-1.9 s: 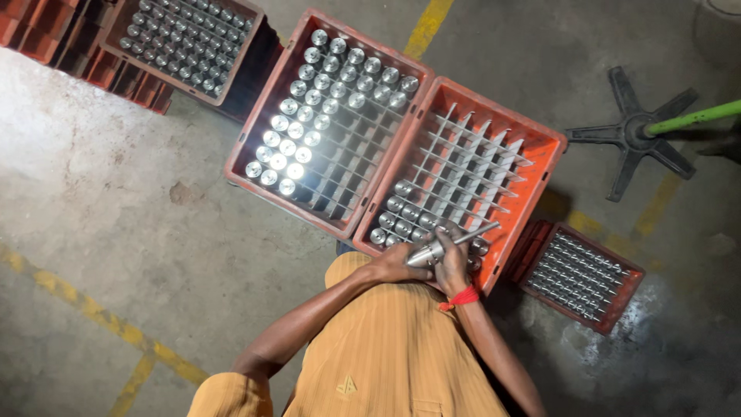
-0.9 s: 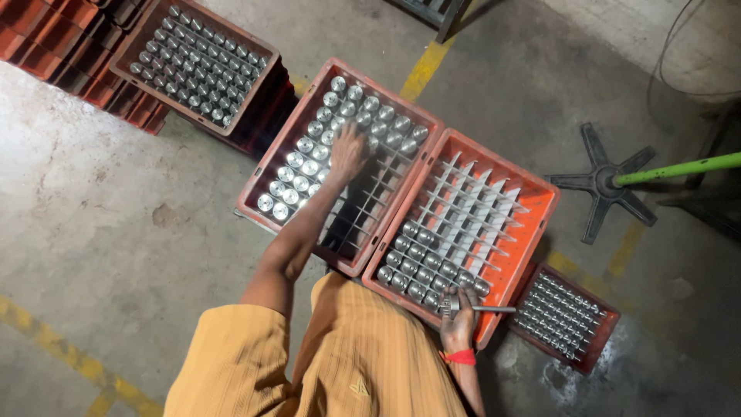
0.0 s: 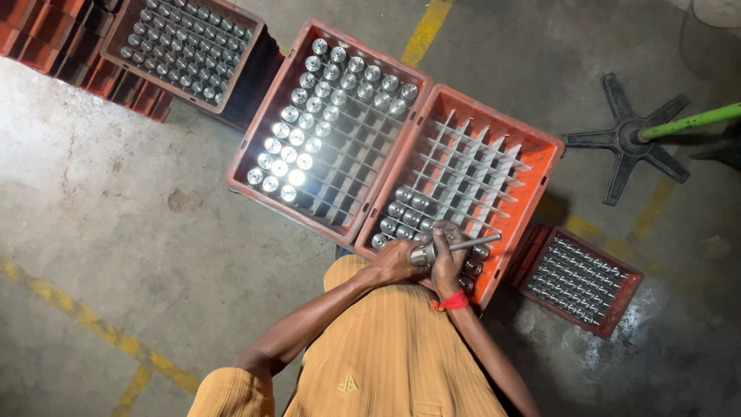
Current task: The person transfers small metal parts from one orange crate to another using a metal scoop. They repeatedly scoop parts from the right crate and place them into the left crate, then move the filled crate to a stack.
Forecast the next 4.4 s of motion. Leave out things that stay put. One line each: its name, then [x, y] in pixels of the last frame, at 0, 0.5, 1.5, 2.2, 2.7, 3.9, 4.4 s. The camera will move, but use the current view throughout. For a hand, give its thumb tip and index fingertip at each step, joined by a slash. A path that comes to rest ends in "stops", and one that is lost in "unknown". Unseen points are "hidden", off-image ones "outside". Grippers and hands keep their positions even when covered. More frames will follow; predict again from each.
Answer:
metal gauge tool with rod handle: [463, 244] [507, 258] [481, 282] [473, 246] [523, 266] [481, 268] [467, 251]
shiny cylindrical metal part: [421, 255] [433, 211] stops
shiny cylindrical metal part: [382, 100] [382, 100] [387, 92] [428, 257] [452, 217] stops
shiny cylindrical metal part: [398, 107] [398, 107] [398, 107] [398, 107] [398, 107] [385, 149] [424, 259]
left hand: [425, 271]/[427, 240] [417, 222]/[438, 201] [395, 108]/[385, 84] [427, 277]/[425, 267] [430, 235]/[452, 204] [402, 165]/[406, 154] [428, 277]/[430, 262]
right hand: [435, 231]/[436, 226] [494, 240]/[498, 235] [468, 261]/[469, 257] [443, 232]/[445, 227] [510, 245]/[512, 239] [464, 250]/[465, 244] [441, 234]/[441, 231]

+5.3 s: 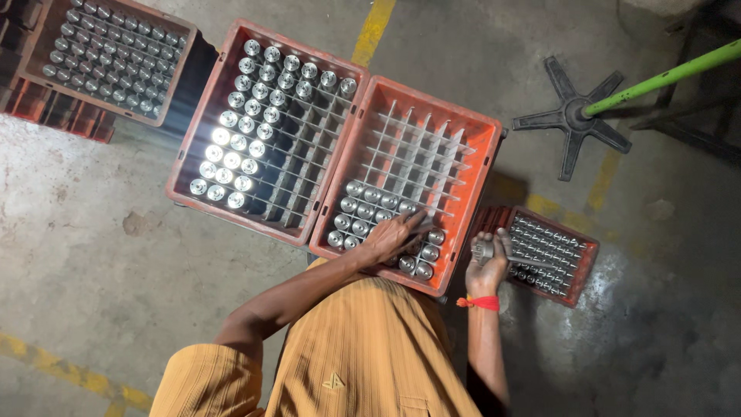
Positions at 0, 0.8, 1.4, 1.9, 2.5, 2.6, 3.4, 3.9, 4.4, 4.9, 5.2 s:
metal gauge tool with rod handle: [507, 257] [461, 281] [440, 258] [426, 240] [488, 261] [484, 268] [449, 291] [431, 227] [432, 233] [467, 242] [454, 254]
shiny cylindrical metal part: [347, 86] [352, 87] [334, 145] [388, 256] [445, 216] stops
shiny cylindrical metal part: [329, 79] [329, 79] [329, 79] [329, 79] [329, 79] [329, 79] [314, 91] [383, 241] [394, 252] [360, 170] [360, 170]
left hand: [413, 243]/[428, 220] [363, 87]/[353, 78] [359, 151]/[356, 152] [392, 274]/[391, 262] [423, 234]/[445, 214] [416, 221]/[423, 204] [333, 103]/[323, 86] [386, 256]/[387, 244] [399, 277]/[397, 264] [352, 189]/[367, 166] [303, 188]/[299, 168]
right hand: [496, 236]/[501, 231] [450, 261]/[452, 255] [422, 246]/[424, 238] [398, 229]/[396, 223] [476, 242]/[478, 236] [472, 248]/[473, 242] [438, 269]/[439, 263] [407, 216]/[409, 208] [404, 227]/[403, 220] [454, 223]/[455, 218] [441, 237]/[442, 232]

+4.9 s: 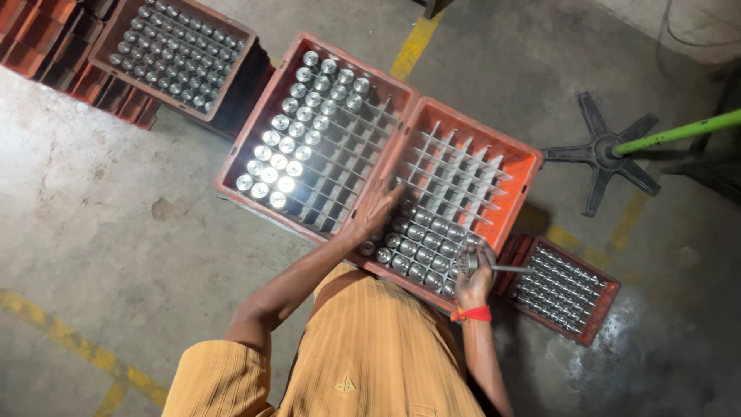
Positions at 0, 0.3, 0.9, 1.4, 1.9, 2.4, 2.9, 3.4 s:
metal gauge tool with rod handle: [492, 268] [477, 279] [461, 275] [460, 251] [501, 269] [478, 285] [458, 275] [460, 250]
shiny cylindrical metal part: [294, 168] [294, 168] [289, 164] [415, 262] [413, 221] [415, 193] stops
shiny cylindrical metal part: [286, 184] [286, 184] [286, 184] [286, 184] [286, 184] [286, 184] [273, 179] [409, 259]
left hand: [384, 203]/[402, 182] [338, 196]/[337, 177] [305, 178]/[302, 162] [418, 276]/[421, 256] [413, 238]/[409, 210] [343, 193]/[347, 180] [286, 190]/[277, 171] [412, 272]/[413, 254]
right hand: [481, 248]/[482, 242] [465, 260]/[467, 255] [446, 261]/[445, 255] [439, 238]/[441, 233] [488, 249]/[489, 245] [465, 266]/[467, 263] [443, 260]/[444, 255] [440, 238]/[441, 232]

